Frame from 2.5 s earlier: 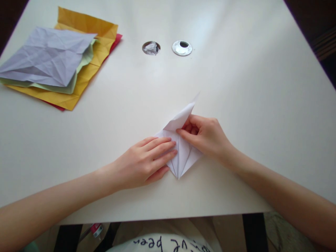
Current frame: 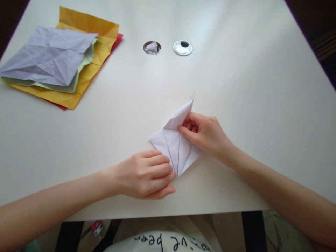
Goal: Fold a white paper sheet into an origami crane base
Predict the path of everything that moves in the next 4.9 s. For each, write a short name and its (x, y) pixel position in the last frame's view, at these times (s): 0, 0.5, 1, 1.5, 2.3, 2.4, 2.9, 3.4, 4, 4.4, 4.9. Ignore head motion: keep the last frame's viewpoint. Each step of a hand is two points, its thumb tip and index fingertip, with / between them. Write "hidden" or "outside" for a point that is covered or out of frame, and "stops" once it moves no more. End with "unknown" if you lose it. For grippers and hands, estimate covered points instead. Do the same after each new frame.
white folded origami paper: (178, 137) (180, 149) (181, 149) (181, 149) (184, 164) (184, 163) (185, 164) (183, 166) (181, 165) (181, 166) (184, 163)
left hand: (172, 188)/(173, 177) (163, 154)/(169, 149) (162, 156)/(169, 149) (163, 154)/(171, 148) (170, 169)/(178, 155) (169, 170)/(177, 155) (168, 170)/(177, 154) (169, 166)/(175, 157) (169, 167)/(181, 155) stops
right hand: (184, 128)/(186, 132) (180, 137)/(181, 140) (180, 131)/(181, 134) (181, 129)/(181, 131) (174, 126)/(179, 135) (174, 125)/(180, 135) (175, 119)/(177, 126) (178, 129)/(181, 123) (194, 151)/(179, 144) (184, 160)/(174, 137) (193, 121)/(185, 113)

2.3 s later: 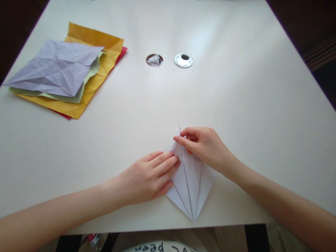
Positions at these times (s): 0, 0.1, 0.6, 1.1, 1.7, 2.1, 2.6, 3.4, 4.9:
right hand: (176, 137)/(181, 146) (176, 136)/(182, 146) (177, 130)/(179, 137) (180, 139)/(183, 133) (196, 162)/(181, 156) (186, 171)/(176, 148) (195, 132)/(186, 124) (183, 127)/(179, 131) (191, 160)/(181, 155)

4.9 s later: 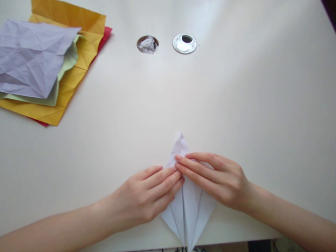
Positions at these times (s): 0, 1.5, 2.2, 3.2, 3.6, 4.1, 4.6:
left hand: (169, 195)/(182, 183) (170, 168)/(173, 151) (171, 154)/(176, 143) (172, 149)/(181, 137) (170, 141)/(179, 132) (172, 150)/(183, 139) (173, 148)/(180, 136)

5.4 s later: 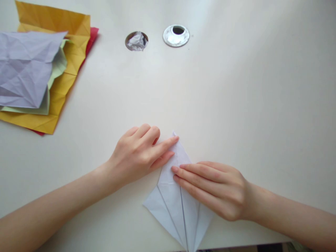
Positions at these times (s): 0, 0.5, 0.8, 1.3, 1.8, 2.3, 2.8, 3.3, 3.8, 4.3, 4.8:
left hand: (169, 151)/(175, 139) (168, 148)/(170, 128) (169, 153)/(175, 142) (169, 148)/(174, 131) (172, 157)/(179, 150) (172, 157)/(181, 147) (170, 154)/(178, 141) (178, 162)/(180, 143) (179, 163)/(180, 143) (179, 165)/(183, 150) (181, 165)/(183, 147)
right hand: (193, 188)/(180, 182) (192, 187)/(180, 181) (192, 188)/(179, 182) (193, 187)/(179, 181) (192, 187)/(180, 181) (193, 188)/(179, 183) (192, 187)/(180, 181) (203, 167)/(188, 167) (197, 159)/(184, 152) (198, 159)/(185, 152) (198, 160)/(187, 153)

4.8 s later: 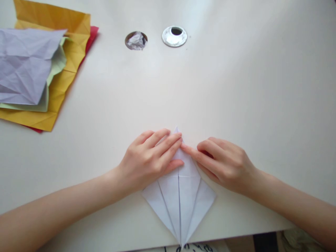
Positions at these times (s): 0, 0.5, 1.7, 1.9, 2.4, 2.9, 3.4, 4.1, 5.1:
left hand: (180, 160)/(182, 143) (180, 158)/(183, 136) (180, 159)/(183, 138) (182, 162)/(183, 137) (182, 163)/(183, 137) (183, 169)/(183, 137) (181, 166)/(182, 137) (179, 166)/(184, 139) (167, 179)/(182, 140)
right hand: (196, 155)/(185, 148) (196, 156)/(183, 147) (197, 156)/(185, 148) (197, 155)/(184, 147) (210, 176)/(196, 168) (216, 184)/(200, 174) (212, 187)/(195, 180) (206, 187)/(188, 180) (201, 189)/(182, 180)

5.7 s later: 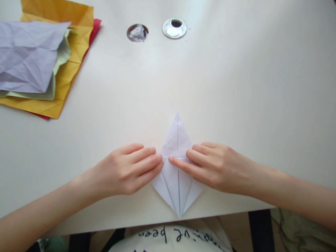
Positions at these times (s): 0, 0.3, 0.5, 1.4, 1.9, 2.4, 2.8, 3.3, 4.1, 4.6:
white folded origami paper: (178, 167) (177, 167) (178, 167) (178, 166) (179, 165) (179, 163) (179, 159) (181, 158) (174, 169) (169, 162)
left hand: (154, 168)/(162, 169) (153, 167)/(165, 165) (154, 167)/(165, 166) (155, 167)/(163, 163) (157, 168)/(172, 162) (172, 207)/(182, 170) (174, 205)/(184, 166) (174, 187)/(182, 167) (176, 215)/(174, 182) (151, 172)/(166, 152)
right hand: (192, 166)/(176, 160) (189, 166)/(172, 160) (190, 167)/(174, 160) (198, 167)/(184, 162) (206, 167)/(191, 161) (201, 217)/(188, 167) (199, 219)/(185, 171) (203, 245)/(184, 198) (205, 156)/(190, 153) (217, 135)/(210, 113)

